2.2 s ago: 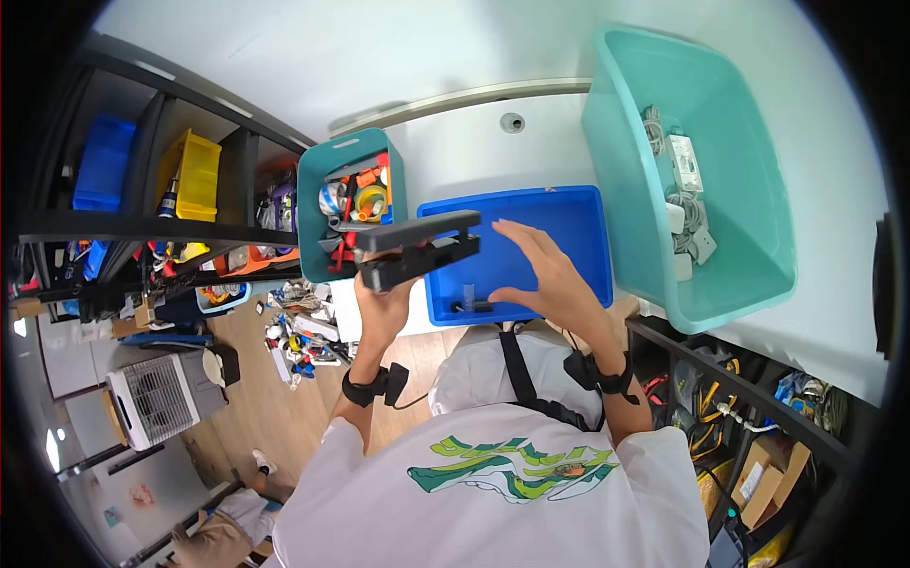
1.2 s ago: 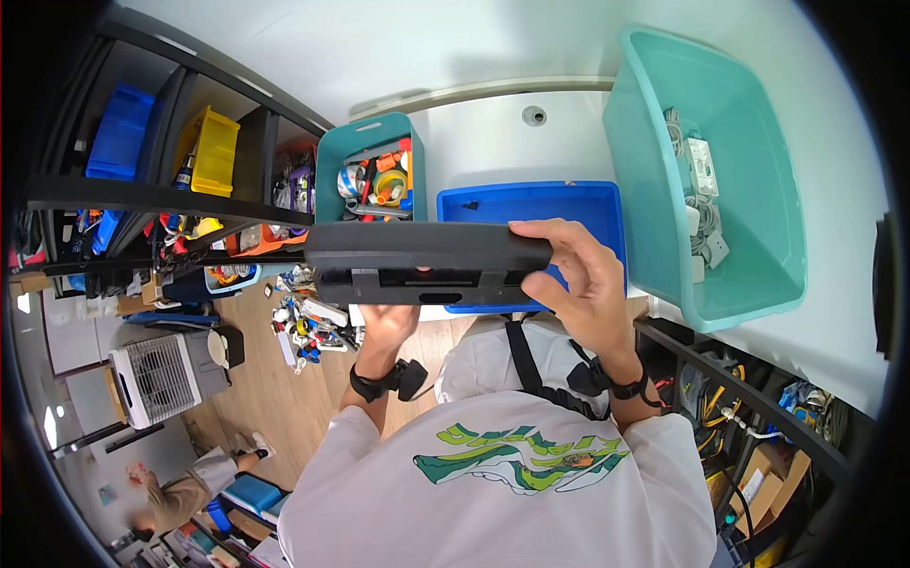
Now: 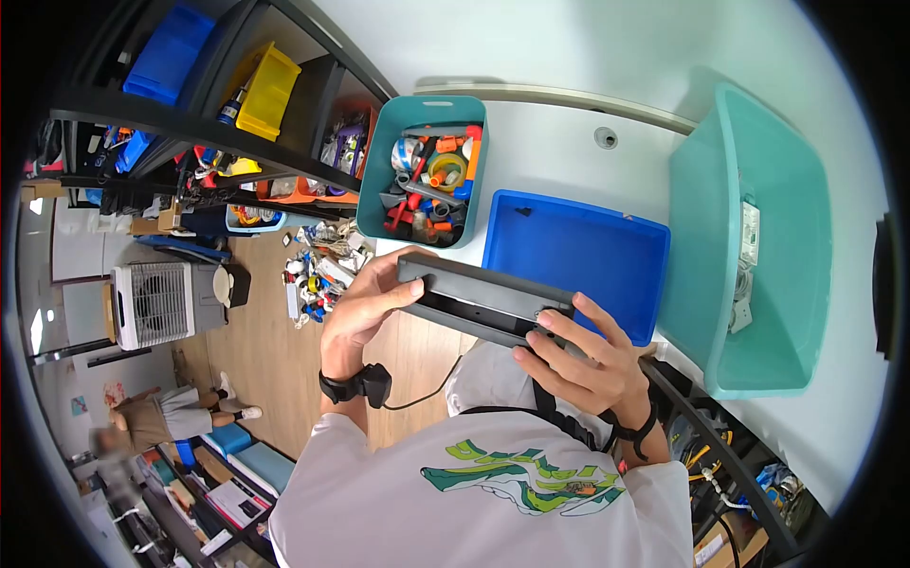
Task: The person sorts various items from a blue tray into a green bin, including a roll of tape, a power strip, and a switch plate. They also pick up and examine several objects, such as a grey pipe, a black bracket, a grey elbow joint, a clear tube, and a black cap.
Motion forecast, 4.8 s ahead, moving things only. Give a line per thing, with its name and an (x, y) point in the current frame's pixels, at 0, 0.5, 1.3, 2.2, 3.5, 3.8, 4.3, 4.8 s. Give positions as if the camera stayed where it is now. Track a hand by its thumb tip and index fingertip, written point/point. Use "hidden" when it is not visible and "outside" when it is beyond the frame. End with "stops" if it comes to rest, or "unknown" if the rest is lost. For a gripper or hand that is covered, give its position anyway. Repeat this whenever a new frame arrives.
long black hinged device: (483, 300) (425, 187) (453, 166) stops
small black angle bracket: (523, 212) (523, 212) (523, 212) hidden (585, 265) (581, 283) (576, 281) (523, 273)
left hand: (425, 286)/(436, 255) (395, 200)/(401, 203) (445, 180)/(430, 181) (534, 222)/(526, 218) (593, 273)/(599, 258) (596, 314)/(600, 309) (580, 322)/(597, 271) (503, 286)/(510, 265)
right hand: (538, 359)/(520, 353) (547, 292)/(541, 258) (582, 304)/(593, 273) (640, 328)/(657, 303) (618, 329)/(643, 287) (624, 313)/(636, 296) (609, 306)/(617, 294) (551, 305)/(545, 278)

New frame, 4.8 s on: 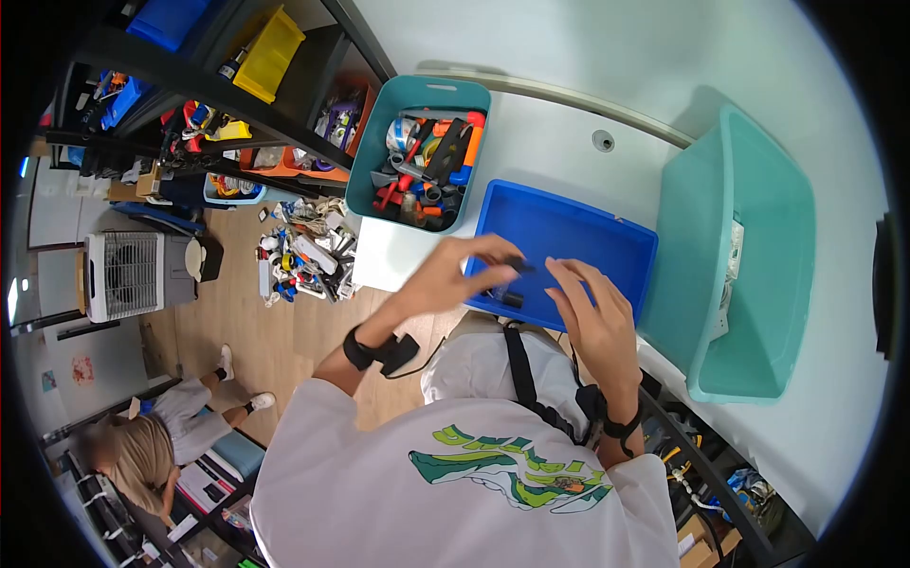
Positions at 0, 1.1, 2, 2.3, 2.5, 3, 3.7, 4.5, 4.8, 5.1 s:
short grey pipe coupling: (512, 300) (512, 300) (511, 296) (541, 254) (568, 275) (618, 346) (621, 389) (395, 206) (378, 181) hidden
left hand: (508, 274)/(516, 253) (453, 206)/(457, 185) (474, 287)/(474, 263) (505, 285)/(504, 246) (547, 314)/(546, 242) (588, 387)/(610, 300) (586, 398)/(604, 401) (400, 211)/(384, 191) (379, 197)/(366, 181) (370, 196)/(361, 185)
right hand: (557, 297)/(556, 269) (599, 296)/(610, 277) (515, 303)/(514, 270) (544, 274)/(543, 251) (572, 290)/(577, 250) (614, 348)/(647, 336) (615, 403)/(642, 354) (609, 328)/(639, 280) (624, 326)/(642, 293) (626, 322)/(643, 294)

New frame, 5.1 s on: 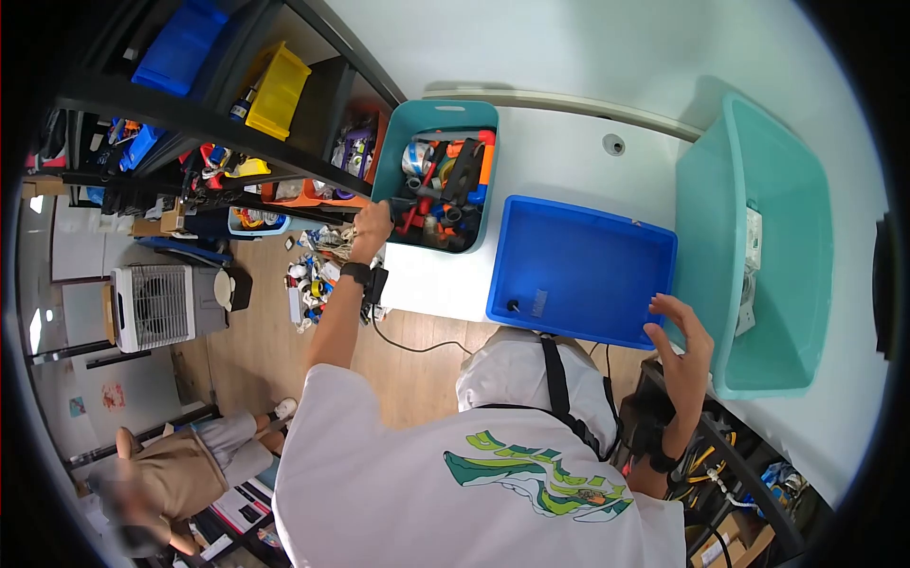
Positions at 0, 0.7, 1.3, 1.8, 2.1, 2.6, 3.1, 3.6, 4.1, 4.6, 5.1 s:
clear plastic tube: (539, 302) (539, 302) (534, 288) (553, 284) (590, 338) (596, 400) (592, 432) (434, 233) (423, 164) hidden hidden
left hand: (391, 222)/(382, 211) (395, 241)/(386, 227) (424, 280)/(414, 263) (531, 286)/(526, 236) (540, 321)/(542, 278) (519, 338)/(534, 365) (538, 372)/(503, 324) (429, 240)/(419, 231) (433, 156)/(419, 173) (425, 157)/(414, 166) (509, 294)/(508, 290)
right hand: (645, 328)/(660, 299) (549, 289)/(548, 267) (543, 294)/(543, 279) (568, 281)/(577, 267) (585, 310)/(594, 312) (576, 391)/(619, 297) (579, 369)/(607, 348) (592, 303)/(596, 271) (620, 318)/(632, 292) (628, 331)/(639, 308) (629, 330)/(640, 306)

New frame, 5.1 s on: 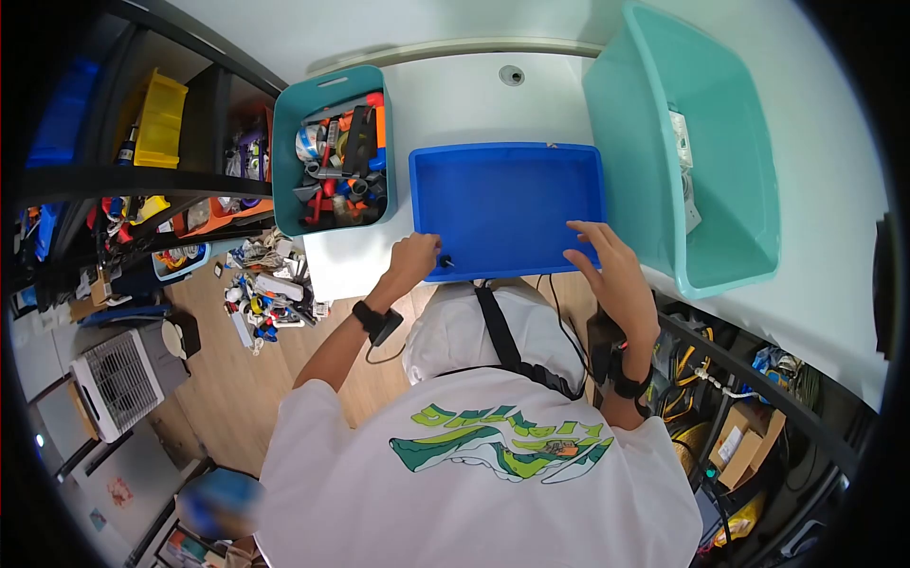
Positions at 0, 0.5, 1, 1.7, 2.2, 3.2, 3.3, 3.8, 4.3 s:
small round black cap: (446, 261) (463, 243) (481, 221) (591, 266) (683, 275) (354, 217) (324, 209) (298, 183) hidden
left hand: (437, 251)/(435, 247) (449, 255)/(450, 255) (477, 234)/(475, 214) (557, 284)/(586, 263) (561, 385)/(525, 333) (372, 213)/(362, 201) (337, 203)/(327, 198) (312, 178)/(300, 180) (304, 189)/(310, 183)
right hand: (570, 253)/(575, 226) (606, 285)/(613, 257) (602, 278)/(608, 247) (589, 273)/(600, 249) (640, 296)/(637, 274) (528, 274)/(526, 236) (534, 272)/(534, 236) (571, 265)/(573, 239) (592, 227)/(596, 211)

